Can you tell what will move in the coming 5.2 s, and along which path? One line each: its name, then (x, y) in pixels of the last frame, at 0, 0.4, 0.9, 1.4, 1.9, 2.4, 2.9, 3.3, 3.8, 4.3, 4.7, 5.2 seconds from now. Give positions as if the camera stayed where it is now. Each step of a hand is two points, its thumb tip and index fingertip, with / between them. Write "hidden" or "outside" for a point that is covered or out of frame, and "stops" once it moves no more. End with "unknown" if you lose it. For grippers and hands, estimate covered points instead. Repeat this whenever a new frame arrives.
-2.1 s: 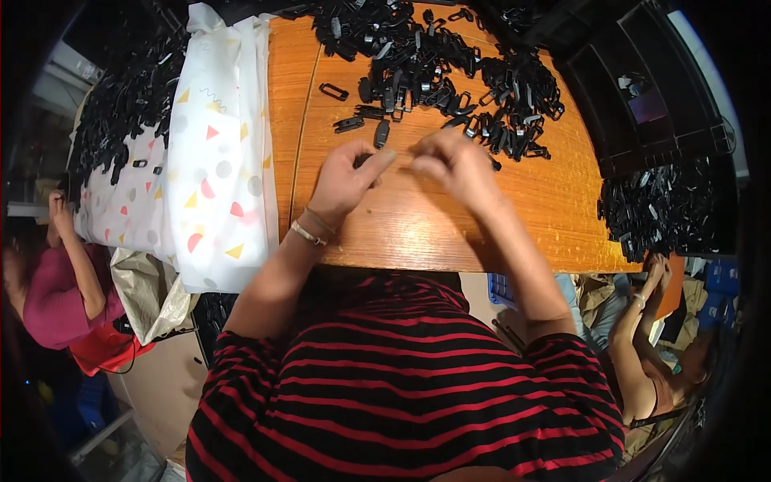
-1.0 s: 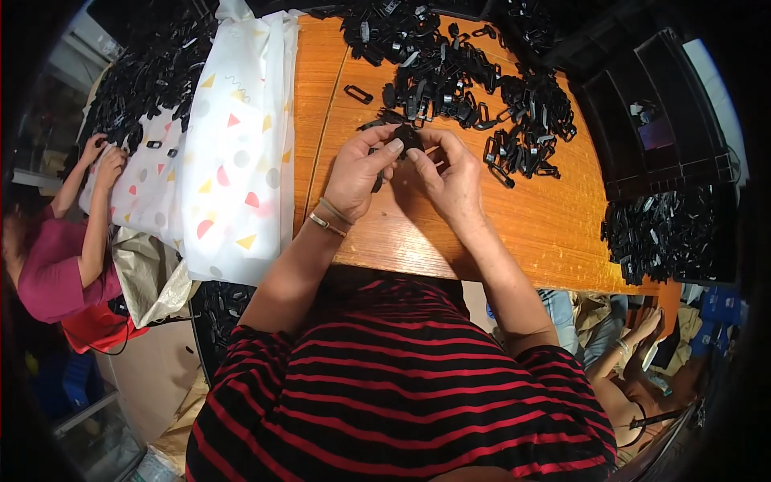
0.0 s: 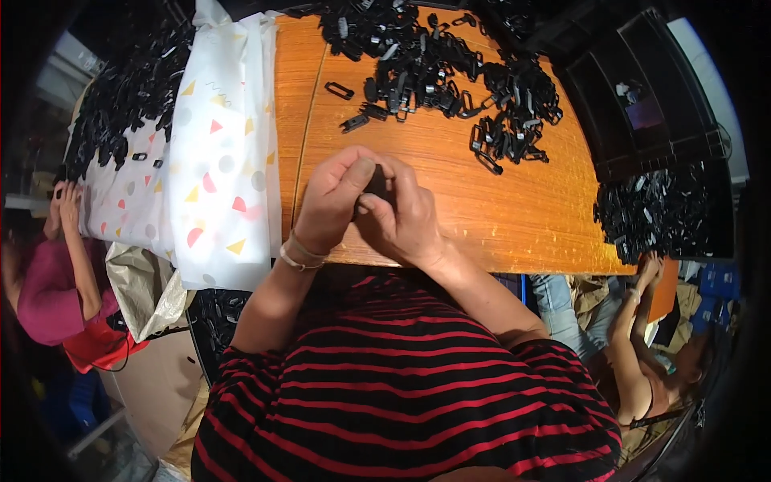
black plastic buckle insert: (354, 123) (354, 123) (354, 123) (359, 122) (368, 132) (379, 143) (374, 137) (370, 151) hidden hidden hidden hidden
black plastic buckle frame: hidden hidden (435, 147) (417, 177) (393, 135) (399, 124) (387, 140) (376, 157) hidden hidden hidden hidden
black plastic buckle insert: (375, 112) (375, 112) (375, 112) (375, 112) (375, 112) (375, 112) (375, 112) (375, 112) (375, 112) (379, 114) (395, 128) (391, 133)
black plastic buckle frame: hidden hidden hidden hidden hidden hidden hidden hidden hidden (451, 136) (419, 129) (401, 139)
left hand: (366, 156)/(386, 170) (237, 271)/(249, 287) (217, 307)/(218, 319) (358, 130)/(350, 116) (385, 154)/(382, 144) (371, 147)/(383, 139) (369, 146)/(374, 132) (372, 153)/(382, 149) (387, 138)/(392, 153) (372, 119)/(372, 104) (395, 132)/(397, 122) (391, 143)/(391, 126)
right hand: (364, 194)/(377, 156) (467, 177)/(474, 164) (443, 152)/(441, 142) (421, 180)/(427, 168) (391, 144)/(398, 135) (396, 133)/(401, 118) (389, 149)/(392, 137) (380, 168)/(395, 141) (407, 170)/(413, 151) (464, 144)/(473, 134) (419, 142)/(423, 127) (402, 150)/(405, 134)

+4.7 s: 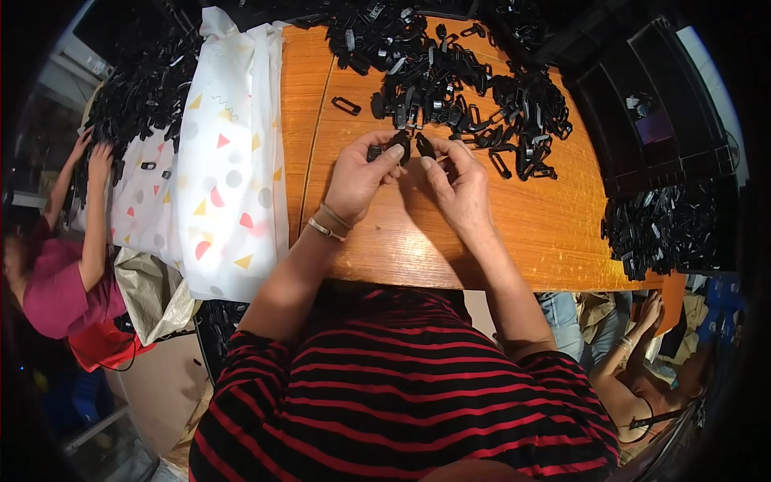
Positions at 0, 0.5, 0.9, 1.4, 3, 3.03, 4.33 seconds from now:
black plastic buckle insert: (400, 146) (395, 152) (381, 192) hidden hidden hidden hidden
black plastic buckle frame: (424, 147) (406, 157) (384, 196) hidden hidden hidden hidden
black plastic buckle frame: (346, 106) (346, 106) (346, 106) (346, 106) (344, 127) (347, 126) (344, 138)
black plastic buckle insert: (378, 106) (378, 106) (378, 106) (378, 106) (376, 153) (375, 153) (382, 169)
black plastic buckle frame: hidden hidden hidden hidden (406, 176) (406, 175) (388, 180)
left hand: (400, 150)/(402, 139) (396, 162)/(396, 144) (374, 170)/(389, 181) (241, 296)/(246, 306) (373, 154)/(370, 144) (373, 155)/(371, 144) (385, 167)/(397, 168)
right hand: (424, 160)/(428, 144) (407, 169)/(410, 152) (365, 208)/(380, 173) (434, 162)/(440, 150) (413, 185)/(420, 173) (413, 184)/(420, 172) (387, 188)/(404, 162)

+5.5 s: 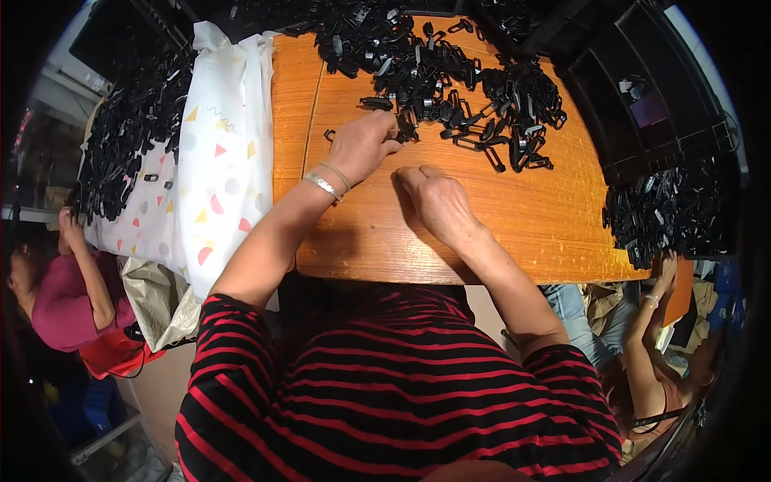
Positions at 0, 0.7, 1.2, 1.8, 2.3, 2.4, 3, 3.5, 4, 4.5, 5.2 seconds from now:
black plastic buckle frame: hidden (405, 157) (397, 165) (385, 195) hidden hidden hidden hidden hidden hidden hidden
black plastic buckle insert: (401, 136) (381, 158) (389, 160) (383, 191) hidden hidden hidden hidden hidden hidden hidden
black plastic buckle frame: hidden hidden hidden hidden (376, 111) (381, 124) (408, 171) (419, 137) (404, 146) (401, 152) (354, 203)
black plastic buckle insert: hidden hidden hidden hidden hidden hidden hidden (401, 134) (394, 142) (397, 150) (353, 198)
left hand: (393, 147)/(392, 130) (377, 166)/(380, 151) (383, 171)/(387, 156) (380, 178)/(390, 191) (370, 123)/(363, 121) (362, 122)/(359, 118) (378, 108)/(388, 103) (393, 138)/(397, 124) (387, 152)/(394, 131) (397, 163)/(399, 135) (343, 182)/(362, 187)
right hand: (405, 190)/(407, 179) (409, 167)/(415, 153) (398, 176)/(403, 163) (368, 207)/(383, 186) (386, 114)/(389, 104) (390, 128)/(397, 120) (407, 182)/(421, 176) (420, 153)/(425, 133) (404, 159)/(409, 139) (406, 167)/(408, 147) (343, 213)/(348, 176)

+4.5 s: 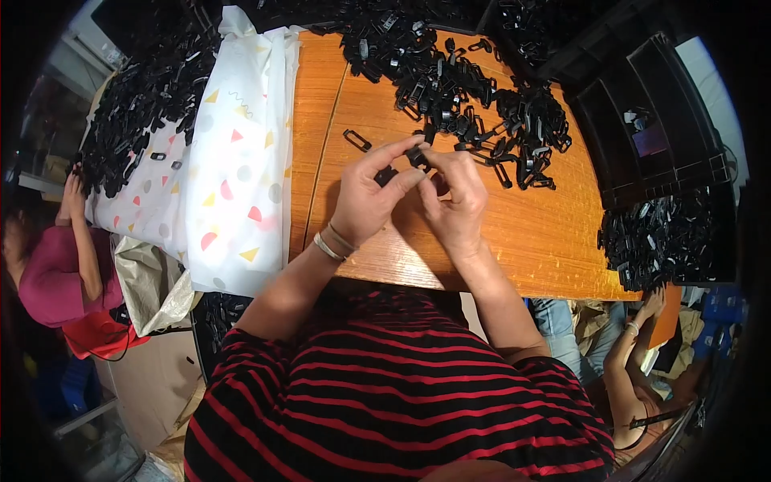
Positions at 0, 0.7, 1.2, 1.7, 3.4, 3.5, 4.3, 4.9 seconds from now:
black plastic buckle frame: (418, 158) (369, 202) (373, 216) hidden hidden hidden hidden hidden
black plastic buckle insert: (414, 155) (368, 197) (370, 217) hidden hidden hidden hidden hidden
black plastic buckle frame: hidden hidden hidden hidden (420, 199) (421, 199) (431, 155) (424, 163)
left hand: (414, 168)/(418, 141) (361, 180)/(378, 188) (373, 218)/(377, 207) (288, 264)/(299, 279) (414, 141)/(418, 138) (415, 143)/(419, 139) (410, 158)/(414, 142) (409, 164)/(416, 149)
right hand: (421, 173)/(426, 154) (357, 212)/(365, 176) (359, 226)/(358, 183) (382, 204)/(378, 184) (429, 219)/(434, 215) (430, 215)/(435, 211) (430, 169)/(439, 158) (421, 175)/(429, 165)

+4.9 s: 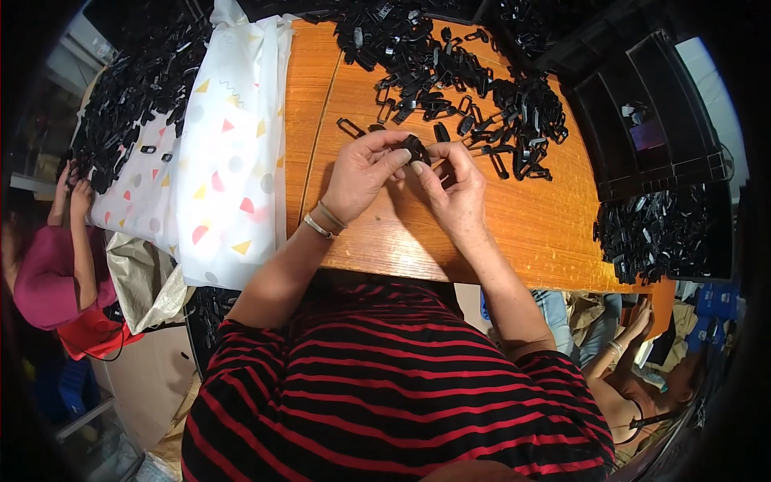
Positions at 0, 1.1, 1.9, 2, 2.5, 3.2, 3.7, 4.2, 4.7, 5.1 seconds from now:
black plastic buckle frame: (466, 189) (466, 189) (466, 189) (466, 189) (466, 189) (466, 189) (466, 189) (463, 188) (480, 160) (463, 153)
black plastic buckle insert: hidden hidden (384, 123) (376, 133) (389, 141) (393, 145) (392, 186) hidden hidden hidden
black plastic buckle frame: hidden hidden (419, 169) (421, 175) (408, 144) (403, 151) (395, 190) hidden hidden hidden
black plastic buckle insert: (442, 133) (442, 133) (442, 133) (442, 133) (442, 133) (442, 133) (442, 133) (446, 141) (456, 140) (454, 147)
left hand: (405, 154)/(412, 139) (371, 112)/(368, 119) (386, 131)/(380, 118) (380, 139)/(374, 127) (393, 147)/(396, 130) (390, 155)/(392, 139) (389, 162)/(398, 177) (433, 135)/(437, 135) (452, 148)/(452, 132) (448, 154)/(453, 139)
right hand: (418, 165)/(426, 154) (378, 152)/(391, 141) (423, 168)/(430, 161) (427, 170)/(419, 157) (411, 152)/(418, 140) (403, 163)/(408, 147) (378, 196)/(393, 165) (470, 195)/(472, 177) (474, 168)/(480, 163) (457, 165)/(465, 156)

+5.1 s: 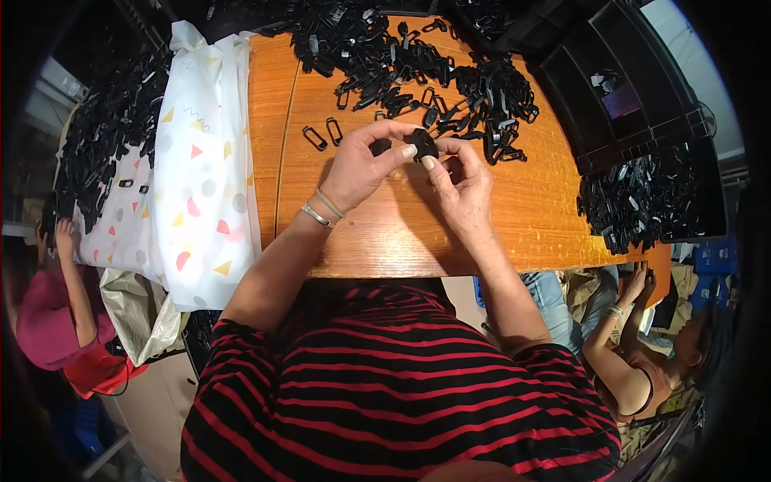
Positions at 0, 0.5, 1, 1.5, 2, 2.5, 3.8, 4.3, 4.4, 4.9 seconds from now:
black plastic buckle frame: (428, 147) (403, 171) (361, 203) hidden hidden hidden hidden hidden hidden hidden
black plastic buckle insert: (418, 142) (392, 167) (357, 198) hidden hidden hidden hidden hidden hidden hidden
black plastic buckle frame: (355, 178) (355, 178) (355, 178) (355, 178) (355, 178) (382, 165) (350, 167) (335, 190) (332, 192) hidden
black plastic buckle insert: hidden hidden hidden hidden (404, 131) (376, 162) (347, 162) (336, 184) (332, 187) hidden
left hand: (413, 150)/(417, 134) (391, 171)/(398, 154) (348, 182)/(361, 193) (219, 335)/(217, 332) (281, 269)/(286, 267) (381, 174)/(383, 158) (341, 173)/(342, 149) (334, 183)/(345, 177) (330, 184)/(344, 183) (296, 155)/(306, 157)
right hand: (425, 159)/(432, 149) (396, 182)/(414, 156) (347, 216)/(352, 179) (447, 117)/(434, 105) (409, 142)/(410, 126) (387, 175)/(388, 165) (360, 174)/(364, 160) (343, 204)/(354, 174) (341, 206)/(350, 179) (345, 203)/(345, 178)

